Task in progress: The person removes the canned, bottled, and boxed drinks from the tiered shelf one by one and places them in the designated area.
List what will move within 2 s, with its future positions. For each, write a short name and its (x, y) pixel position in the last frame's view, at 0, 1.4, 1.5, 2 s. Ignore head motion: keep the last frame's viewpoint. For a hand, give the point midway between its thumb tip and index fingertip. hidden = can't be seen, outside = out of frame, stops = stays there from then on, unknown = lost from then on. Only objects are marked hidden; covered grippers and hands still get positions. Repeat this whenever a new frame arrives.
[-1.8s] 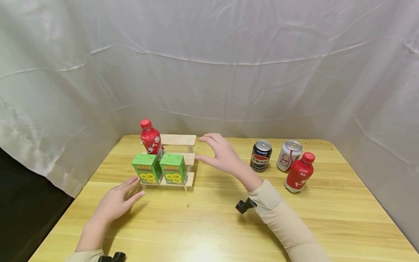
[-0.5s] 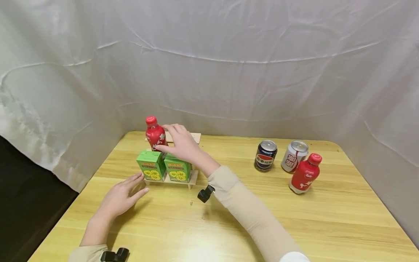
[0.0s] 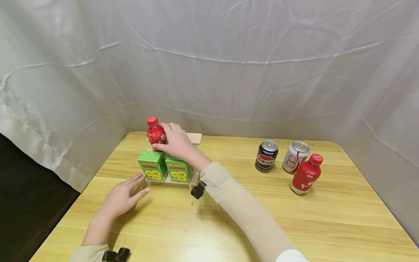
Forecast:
red drink bottle: (156, 138) (159, 137) (161, 136) (173, 138)
right hand: (158, 134) (159, 134) (160, 133) (172, 134)

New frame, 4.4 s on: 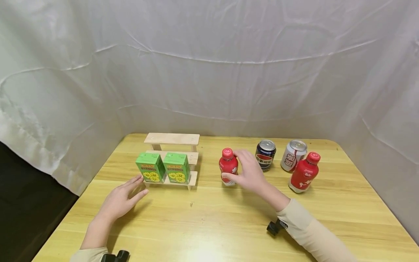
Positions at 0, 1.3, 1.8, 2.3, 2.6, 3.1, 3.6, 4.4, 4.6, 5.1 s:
red drink bottle: (228, 167) (264, 174) (268, 173) stops
right hand: (227, 164) (263, 170) (269, 168) (271, 167) (272, 167) (272, 160) (255, 155) (212, 157) (201, 158) (181, 157)

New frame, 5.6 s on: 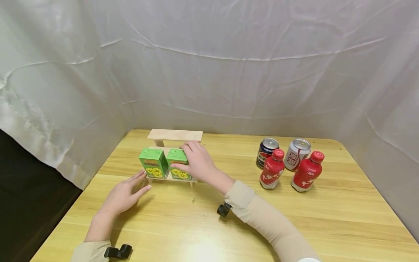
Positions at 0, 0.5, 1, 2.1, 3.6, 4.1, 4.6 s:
green drink carton: (179, 164) (178, 166) (184, 168) (233, 178) (289, 190) (302, 193) (312, 197)
right hand: (177, 157) (176, 161) (182, 165) (229, 173) (287, 184) (301, 188) (309, 191)

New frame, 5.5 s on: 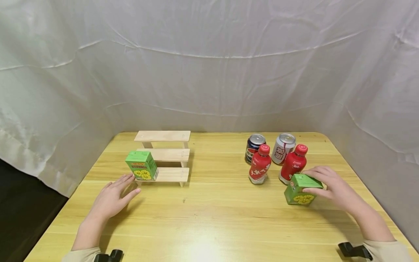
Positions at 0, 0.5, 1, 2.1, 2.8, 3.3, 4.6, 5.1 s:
right hand: (304, 184) (304, 182) (286, 182) (223, 183) (190, 175) (167, 168) (142, 157) (141, 159)

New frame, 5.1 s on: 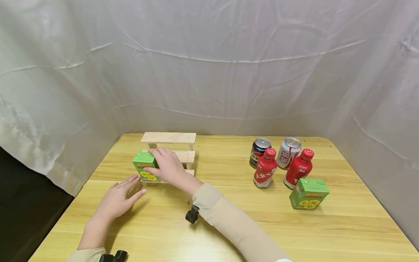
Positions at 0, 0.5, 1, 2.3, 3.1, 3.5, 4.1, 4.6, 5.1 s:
green drink carton: (147, 167) (150, 168) (153, 169) (192, 182) (224, 190) (237, 193) (254, 195) (264, 194) (268, 194)
right hand: (147, 160) (149, 163) (153, 166) (192, 179) (222, 187) (235, 190) (253, 191) (262, 189) (267, 188)

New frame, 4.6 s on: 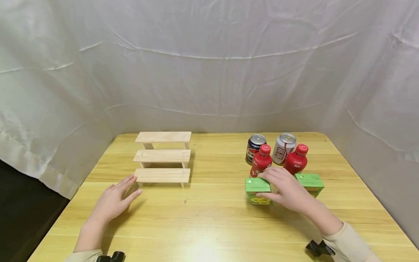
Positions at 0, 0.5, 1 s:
right hand: (258, 186) (263, 185) (267, 184)

